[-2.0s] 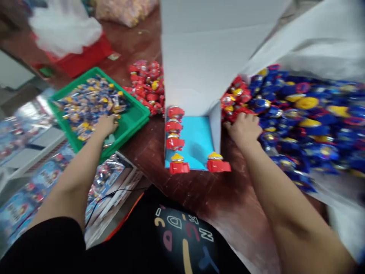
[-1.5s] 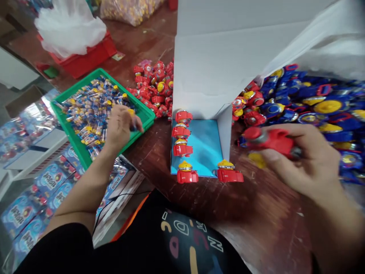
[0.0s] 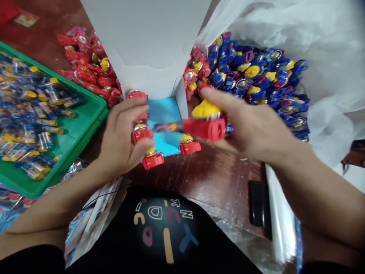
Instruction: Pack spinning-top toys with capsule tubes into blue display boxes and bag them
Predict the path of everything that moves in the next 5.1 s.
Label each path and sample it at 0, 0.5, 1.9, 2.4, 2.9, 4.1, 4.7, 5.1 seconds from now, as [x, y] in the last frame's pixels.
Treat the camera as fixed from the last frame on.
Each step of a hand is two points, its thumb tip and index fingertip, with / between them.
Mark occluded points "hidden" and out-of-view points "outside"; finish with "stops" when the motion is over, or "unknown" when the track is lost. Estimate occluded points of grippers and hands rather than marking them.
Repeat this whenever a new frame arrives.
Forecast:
red spinning-top toy: [205, 124] [194, 125] [183, 129] stops
blue spinning-top toy: hidden hidden [201, 96] [176, 113] [178, 125] [147, 90] [158, 98] [158, 98]
blue spinning-top toy: hidden hidden hidden hidden hidden hidden [207, 106] [218, 103]
yellow-capped capsule tube: [167, 127] [179, 132] hidden hidden hidden hidden hidden hidden
yellow-capped capsule tube: hidden hidden [83, 107] [119, 123] [150, 132] hidden hidden hidden
yellow-capped capsule tube: hidden hidden hidden hidden hidden hidden [45, 111] [71, 104]
left hand: [161, 149]/[158, 130] [153, 164]/[163, 161] [86, 105]/[81, 107] [110, 125]/[115, 122] [143, 139]/[152, 125] [130, 101]/[135, 88] [70, 119]/[67, 111] [83, 113]/[81, 102]
right hand: [205, 131]/[198, 98] [196, 135]/[189, 123] [195, 108]/[200, 82] [159, 133]/[163, 108] [162, 130]/[168, 116] [139, 98]/[143, 85] [195, 108]/[209, 104] [192, 125]/[201, 101]

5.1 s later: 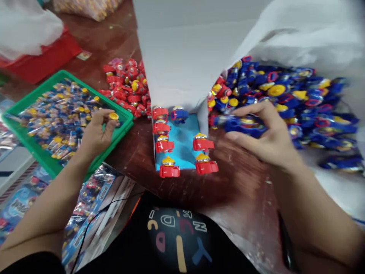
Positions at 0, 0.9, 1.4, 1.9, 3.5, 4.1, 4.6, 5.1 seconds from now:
blue spinning-top toy: [242, 125] [192, 142] [194, 129] [187, 134] [182, 128] stops
blue spinning-top toy: hidden hidden hidden hidden [244, 131] [209, 161] [186, 144] [179, 145]
yellow-capped capsule tube: [111, 116] [165, 144] [165, 141] hidden hidden hidden hidden hidden
yellow-capped capsule tube: hidden hidden hidden hidden hidden [175, 160] [180, 149] hidden
left hand: [119, 124]/[118, 114] [170, 148]/[173, 148] [171, 148]/[173, 129] [172, 177]/[181, 171] unknown
right hand: [215, 142]/[225, 122] [213, 147]/[194, 139] [201, 143]/[193, 125] [186, 139]/[179, 127] [225, 141]/[231, 125] [191, 173]/[195, 157] [192, 146]/[187, 140] [183, 150]/[176, 141]

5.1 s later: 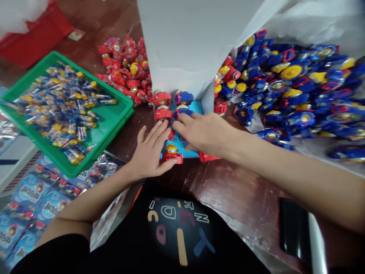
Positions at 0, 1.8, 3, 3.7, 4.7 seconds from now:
blue spinning-top toy: hidden hidden [237, 156] [191, 154] [187, 149]
yellow-capped capsule tube: hidden [171, 131] [200, 162] hidden hidden
left hand: [176, 159]/[174, 128] [160, 132]/[168, 127] [172, 165]/[179, 152] [165, 162]/[169, 155] [159, 142]/[167, 128]

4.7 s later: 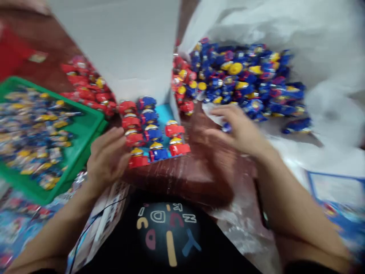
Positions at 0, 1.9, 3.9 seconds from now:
left hand: [128, 150]/[129, 136] [148, 103]/[149, 89] [87, 129]/[84, 129]

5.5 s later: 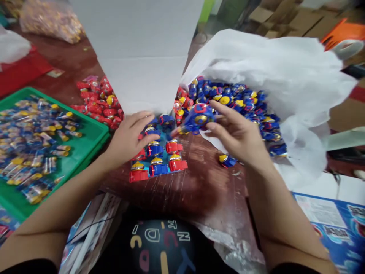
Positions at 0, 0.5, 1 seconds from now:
blue spinning-top toy: [199, 117] [176, 132] [168, 131]
left hand: [157, 137]/[157, 119] [154, 138]/[159, 133] [86, 84]/[102, 77]
right hand: [205, 128]/[205, 105] [186, 140]/[176, 132] [181, 130]/[174, 120]

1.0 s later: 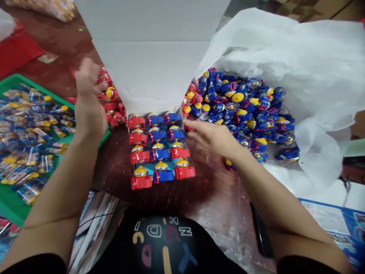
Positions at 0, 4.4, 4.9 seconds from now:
clear plastic bag: hidden [196, 240] [183, 263]
right hand: [191, 134]/[183, 121] [214, 210]/[214, 203] [205, 223]/[209, 219]

